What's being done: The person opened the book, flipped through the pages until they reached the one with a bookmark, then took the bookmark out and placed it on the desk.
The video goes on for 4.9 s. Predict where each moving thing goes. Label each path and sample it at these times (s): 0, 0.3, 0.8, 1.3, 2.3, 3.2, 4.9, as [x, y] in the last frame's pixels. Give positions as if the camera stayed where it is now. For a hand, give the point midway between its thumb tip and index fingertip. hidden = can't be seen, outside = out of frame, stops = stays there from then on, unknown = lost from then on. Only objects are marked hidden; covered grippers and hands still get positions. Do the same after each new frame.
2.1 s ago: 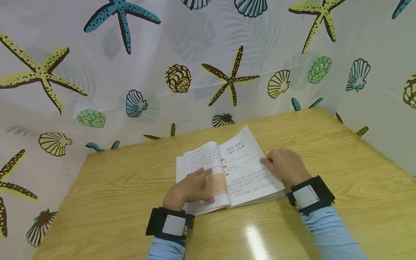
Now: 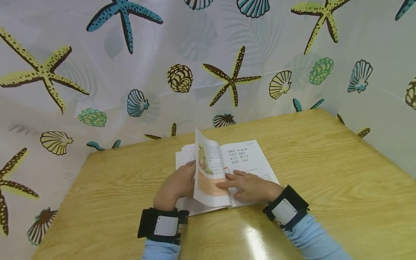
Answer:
right hand: [225, 186] [225, 187] [225, 187] [240, 179] [265, 169] [264, 162] [229, 180]

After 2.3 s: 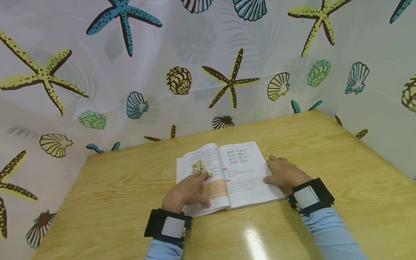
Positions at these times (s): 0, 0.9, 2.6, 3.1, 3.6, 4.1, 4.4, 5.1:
brown bookmark with red tassel: hidden hidden [233, 173] [233, 173] [233, 175] [233, 174] [233, 174] [273, 161]
right hand: [264, 170] [263, 163] [228, 181] [228, 182] [232, 178] [236, 176] [236, 178] [278, 164]

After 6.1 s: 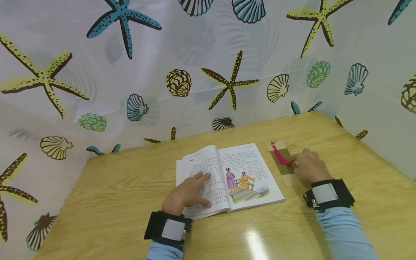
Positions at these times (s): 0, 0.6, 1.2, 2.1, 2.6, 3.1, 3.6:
yellow illustrated book: hidden [226, 179] [226, 178] [233, 176] [250, 176] [248, 176] [242, 177]
right hand: [289, 165] [243, 185] [242, 185] [255, 161] [263, 143] [253, 163] [247, 182]

